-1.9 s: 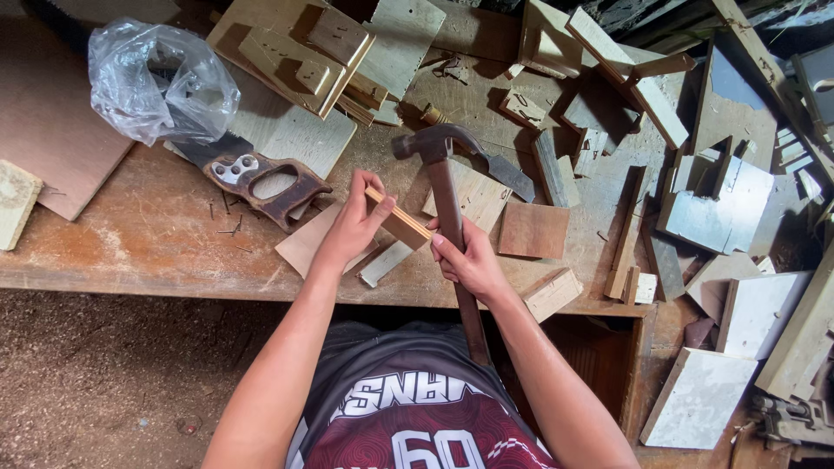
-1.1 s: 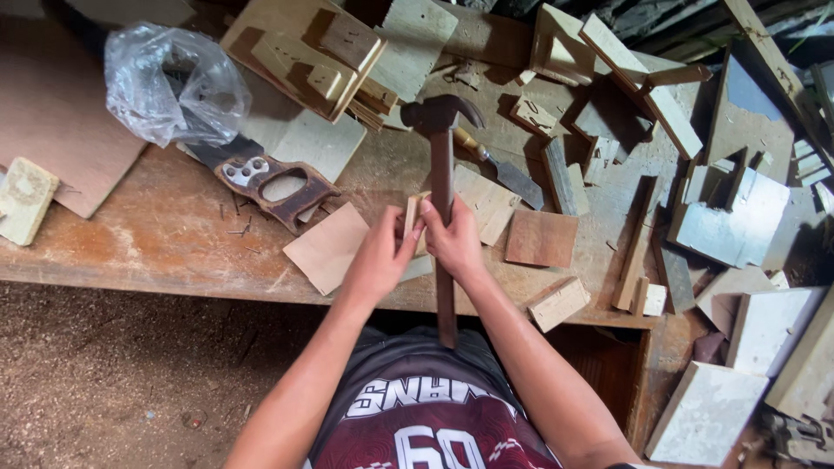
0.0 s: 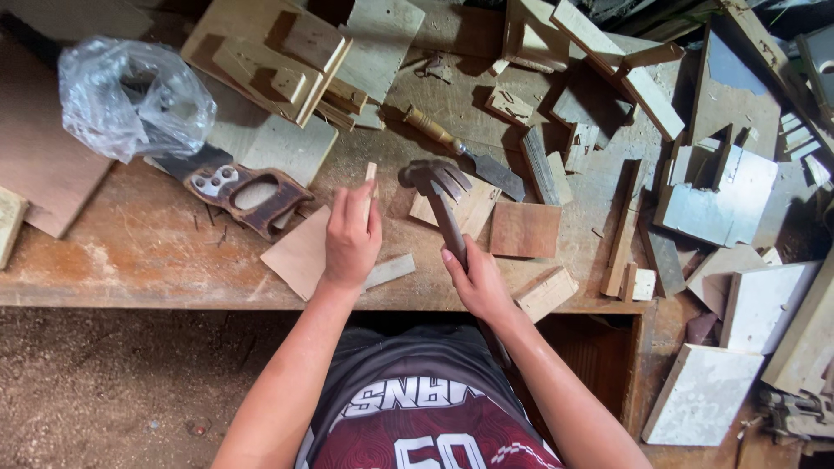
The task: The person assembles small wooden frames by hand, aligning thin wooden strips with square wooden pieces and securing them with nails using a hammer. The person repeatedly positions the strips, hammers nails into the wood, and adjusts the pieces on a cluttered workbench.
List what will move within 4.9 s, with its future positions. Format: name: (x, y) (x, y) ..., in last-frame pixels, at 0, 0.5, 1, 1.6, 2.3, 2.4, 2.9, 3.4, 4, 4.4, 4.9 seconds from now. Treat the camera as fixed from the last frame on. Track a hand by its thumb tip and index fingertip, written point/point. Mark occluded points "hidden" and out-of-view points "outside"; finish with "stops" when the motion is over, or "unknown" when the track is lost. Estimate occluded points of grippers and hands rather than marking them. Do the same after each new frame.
claw hammer with wooden handle: (453, 238) (441, 235) (450, 237) (436, 242) (429, 238) (429, 237) (432, 239) (473, 246) (491, 239) (475, 234) (448, 233)
square reddish-brown plywood piece: (371, 198) (377, 205) (378, 206) (372, 218) (371, 206) (367, 205) (363, 208) (375, 200) (405, 216) (401, 225) (396, 244)
left hand: (373, 203)/(369, 184) (380, 210)/(375, 195) (370, 208)/(371, 189) (371, 180)/(361, 180) (360, 165)/(356, 166) (363, 168)/(357, 165) (368, 171)/(359, 167) (366, 201)/(349, 196) (369, 233)/(383, 218) (366, 242)/(381, 228) (386, 244)/(382, 226)
right hand: (447, 254)/(452, 253) (438, 255)/(447, 250) (445, 254)/(454, 252) (434, 258)/(444, 252) (430, 258)/(442, 255) (432, 258)/(441, 251) (434, 262)/(445, 254) (461, 262)/(466, 261) (475, 254)/(477, 257) (448, 255)/(461, 238) (426, 248)/(435, 239)

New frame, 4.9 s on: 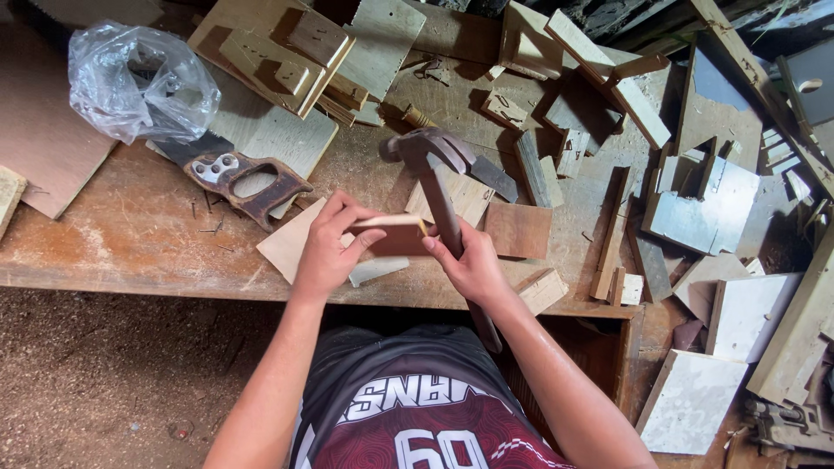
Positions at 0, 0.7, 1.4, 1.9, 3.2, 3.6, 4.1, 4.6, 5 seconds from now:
claw hammer with wooden handle: (447, 219) (437, 210) (483, 208) (475, 201) (491, 234) stops
square reddish-brown plywood piece: (394, 236) (397, 229) (411, 215) (411, 215) (439, 240) (419, 263) (436, 281) (443, 248) (393, 239)
rectangular pale plywood piece: (297, 244) (297, 244) (313, 236) (292, 254) (334, 319) (381, 306) (362, 271) (345, 259) (306, 276)
left hand: (384, 234)/(381, 216) (322, 224)/(306, 201) (349, 272)/(320, 221) (313, 276)/(266, 247) (361, 240)/(359, 217) (384, 236)/(379, 218) (365, 229)/(360, 220) (336, 207)/(329, 198) (362, 220)/(357, 204)
right hand: (423, 239)/(432, 231) (426, 226)/(435, 234) (476, 222)/(498, 215) (444, 219)/(468, 203) (451, 244)/(459, 228) (433, 261)/(438, 234) (449, 279)/(453, 253) (462, 244)/(463, 229) (412, 231)/(418, 209)

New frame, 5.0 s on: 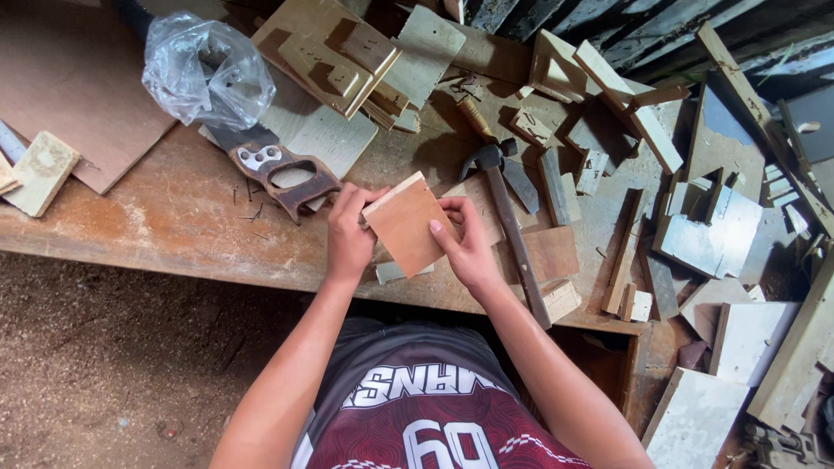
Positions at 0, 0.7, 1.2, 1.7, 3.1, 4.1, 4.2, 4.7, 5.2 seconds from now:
square reddish-brown plywood piece: (412, 228) (426, 184) (428, 169) (488, 151) (419, 214) (461, 199) (468, 192) (435, 212) (406, 207)
rectangular pale plywood piece: (386, 199) (396, 220) (400, 217) (398, 190) (428, 169) (396, 195) (411, 196) (404, 173) (414, 161)
left hand: (386, 207)/(384, 191) (399, 186)/(385, 149) (392, 186)/(388, 155) (381, 221)/(358, 177) (385, 210)/(378, 180) (416, 214)/(393, 179) (429, 201)/(398, 164) (402, 181)/(400, 155) (371, 183)/(386, 166)
right hand: (430, 222)/(436, 204) (446, 175)/(445, 172) (450, 180)/(442, 162) (500, 182)/(482, 182) (455, 234)/(435, 203) (485, 220)/(480, 186) (488, 223)/(484, 189) (469, 239)/(453, 207) (440, 230)/(423, 200)

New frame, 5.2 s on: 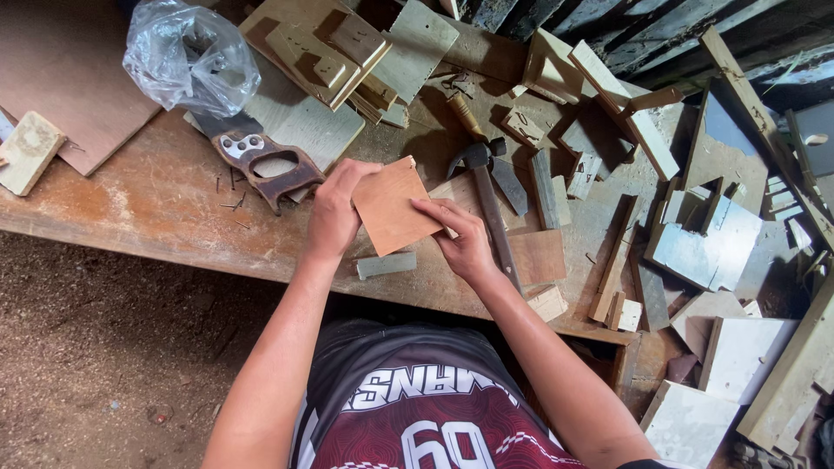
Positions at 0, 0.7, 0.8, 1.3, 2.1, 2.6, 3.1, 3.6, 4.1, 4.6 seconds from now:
square reddish-brown plywood piece: (397, 207) (398, 203) (399, 202) (401, 193) (394, 220) (392, 206) (385, 216) (387, 196) (374, 220) (373, 228)
rectangular pale plywood piece: (408, 162) (406, 157) (405, 155) (402, 150) (415, 180) (413, 177) (412, 179) (397, 180) (389, 195) (395, 219)
left hand: (363, 181)/(379, 165) (362, 185)/(373, 169) (378, 172)/(372, 166) (388, 164)/(386, 152) (391, 182)/(392, 172) (392, 177)/(393, 165) (392, 178)/(393, 168) (390, 190)/(389, 173) (386, 265)/(376, 205) (382, 264)/(379, 210)
right hand: (432, 232)/(415, 201) (428, 226)/(421, 185) (426, 226)/(420, 184) (429, 211)/(425, 157) (419, 199)/(416, 172) (415, 193)/(413, 172) (416, 199)/(410, 169) (406, 212)/(416, 188) (397, 228)/(405, 198) (399, 260)/(381, 181)

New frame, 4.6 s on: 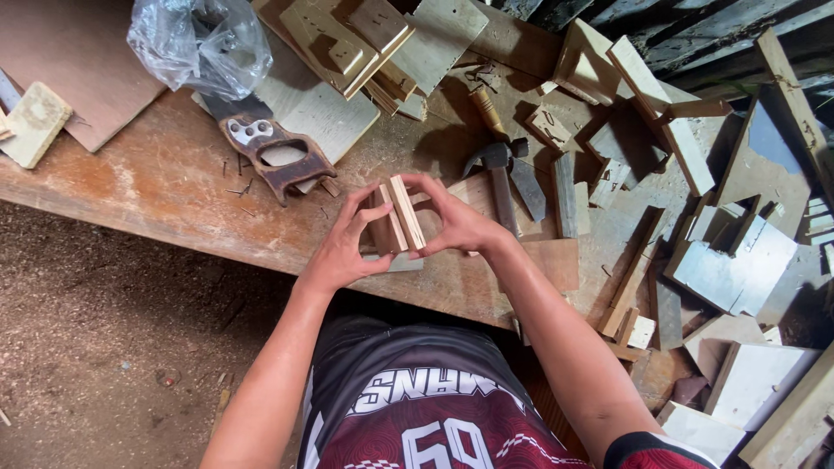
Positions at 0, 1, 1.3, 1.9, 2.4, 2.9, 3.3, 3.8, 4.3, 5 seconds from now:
square reddish-brown plywood piece: (384, 221) (385, 203) (384, 203) (386, 202) (386, 201) (383, 189) stops
rectangular pale plywood piece: (408, 214) (412, 205) (413, 205) (410, 205) (411, 203) (415, 227) (416, 233) (415, 233) (419, 226) (423, 214)
left hand: (392, 259)/(392, 204) (397, 257)/(406, 160) (382, 248)/(406, 164) (393, 250)/(406, 160) (393, 265)/(401, 156) (403, 225)/(402, 146) (412, 211)/(404, 159) (409, 214)/(403, 158) (405, 221)/(408, 153) (400, 231)/(406, 150)
right hand: (409, 257)/(396, 173) (399, 246)/(405, 160) (400, 244)/(403, 159) (397, 247)/(405, 158) (393, 246)/(402, 154) (410, 237)/(411, 156) (414, 232)/(410, 170) (411, 232)/(412, 171) (416, 233)/(416, 162) (411, 239)/(422, 160)

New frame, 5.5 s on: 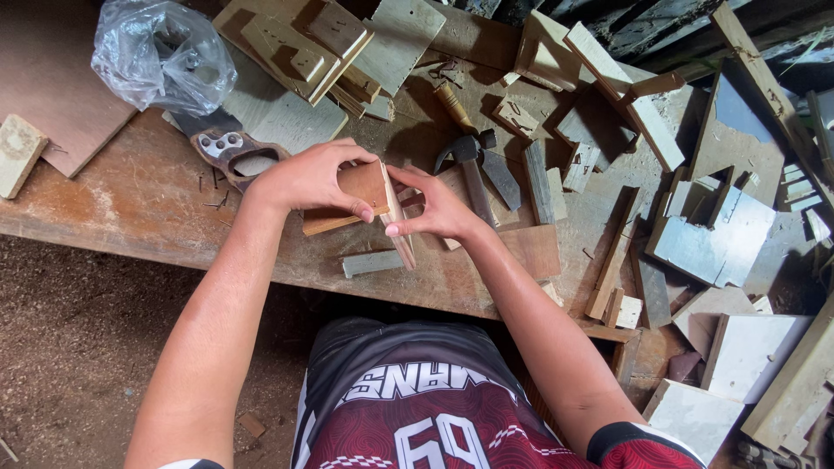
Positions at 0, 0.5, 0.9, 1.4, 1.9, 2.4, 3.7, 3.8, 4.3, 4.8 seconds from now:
square reddish-brown plywood piece: (352, 195) (362, 203) (356, 191) (371, 174) (374, 171) (371, 174) (357, 186) (357, 186) (355, 185) (358, 176)
rectangular pale plywood piece: (399, 227) (396, 207) (401, 196) (397, 216) (397, 212) (400, 201) (384, 228) (386, 226) (385, 226) (378, 222)
left hand: (369, 227)/(373, 161) (375, 263)/(377, 157) (385, 236)/(356, 143) (409, 200)/(348, 126) (406, 195)/(353, 127) (401, 202)/(354, 127) (382, 188)/(373, 154) (382, 187)/(370, 153) (380, 189)/(371, 150) (380, 198)/(365, 138)
right hand: (390, 237)/(388, 168) (387, 248)/(392, 160) (378, 241)/(403, 155) (366, 239)/(411, 165) (362, 237)/(418, 169) (391, 210)/(398, 180) (392, 194)/(390, 185) stops

